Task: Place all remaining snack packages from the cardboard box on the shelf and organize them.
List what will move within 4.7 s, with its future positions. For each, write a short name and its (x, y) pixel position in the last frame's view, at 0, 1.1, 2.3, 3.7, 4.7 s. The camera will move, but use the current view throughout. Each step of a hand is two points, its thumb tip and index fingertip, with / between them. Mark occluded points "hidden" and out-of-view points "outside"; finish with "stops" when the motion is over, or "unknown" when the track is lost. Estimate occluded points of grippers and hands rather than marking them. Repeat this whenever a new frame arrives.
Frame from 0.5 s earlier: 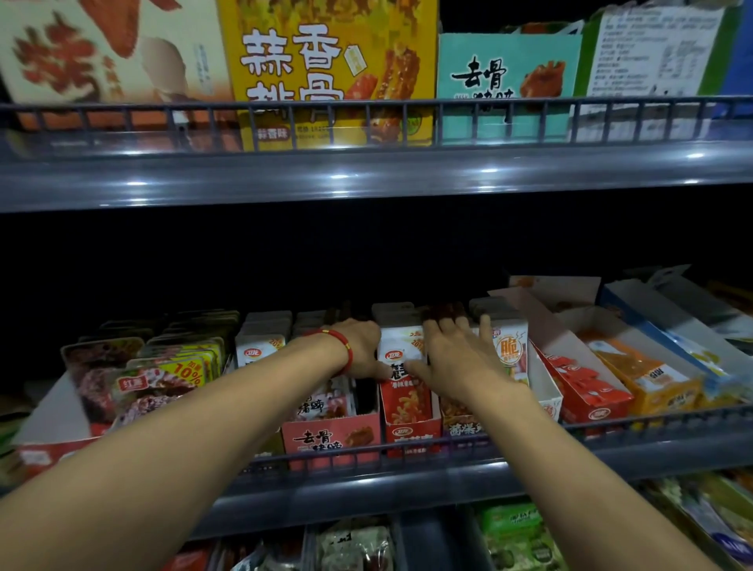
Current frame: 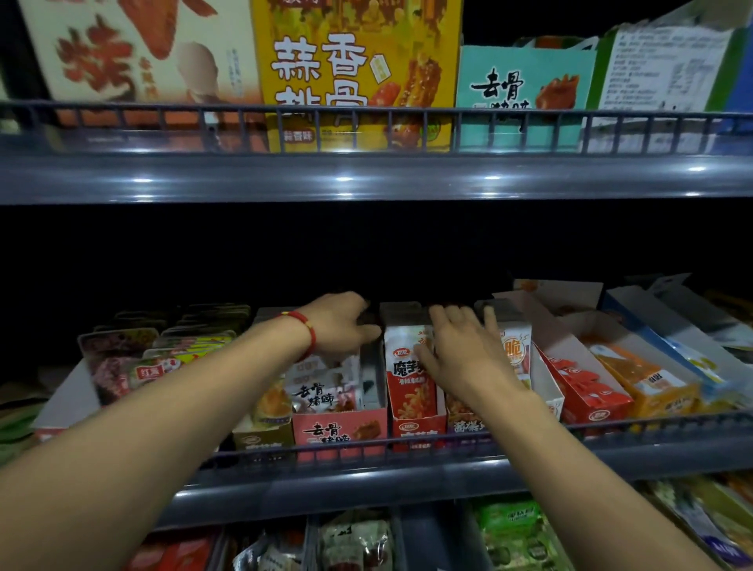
stack of white pork trotter snack packets: (324, 380) (328, 373) (323, 369) (304, 377) (304, 377)
stack of black snack packets with yellow labels: (179, 360) (179, 360) (179, 360) (192, 383) (186, 370)
left hand: (383, 328)/(370, 325) (318, 401)/(331, 324) (331, 392)/(327, 323) (235, 340)/(220, 310) (177, 386)/(158, 333)
right hand: (414, 340)/(427, 306) (325, 369)/(363, 327) (328, 387)/(358, 336) (291, 328)/(307, 325) (171, 338)/(231, 319)

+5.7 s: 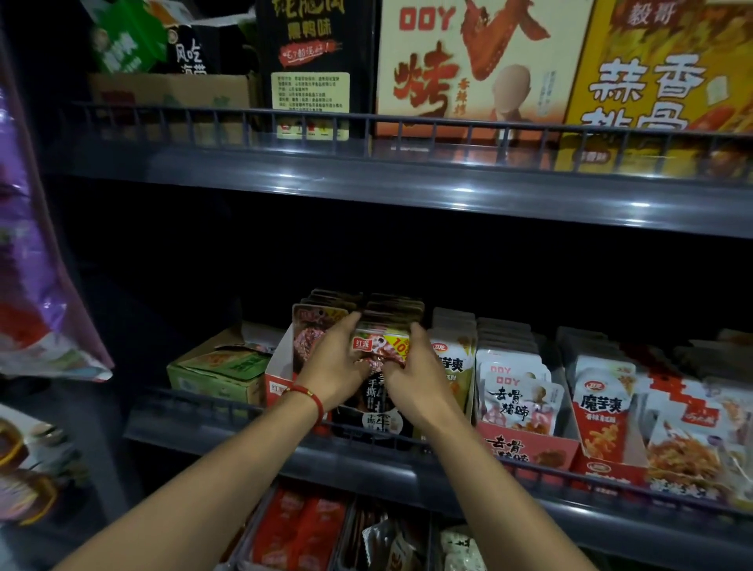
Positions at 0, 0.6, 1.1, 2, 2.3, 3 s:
stack of red vegetarian steak packets: (313, 332) (313, 332) (313, 332) (325, 343) stops
left hand: (370, 363)/(372, 318) (375, 366)/(375, 312) (363, 366)/(357, 306) (330, 349)/(318, 320) (326, 348)/(314, 321) (321, 369)/(312, 324)
right hand: (384, 362)/(412, 315) (457, 356)/(459, 339) (449, 345)/(453, 322) (355, 365)/(369, 310) stops

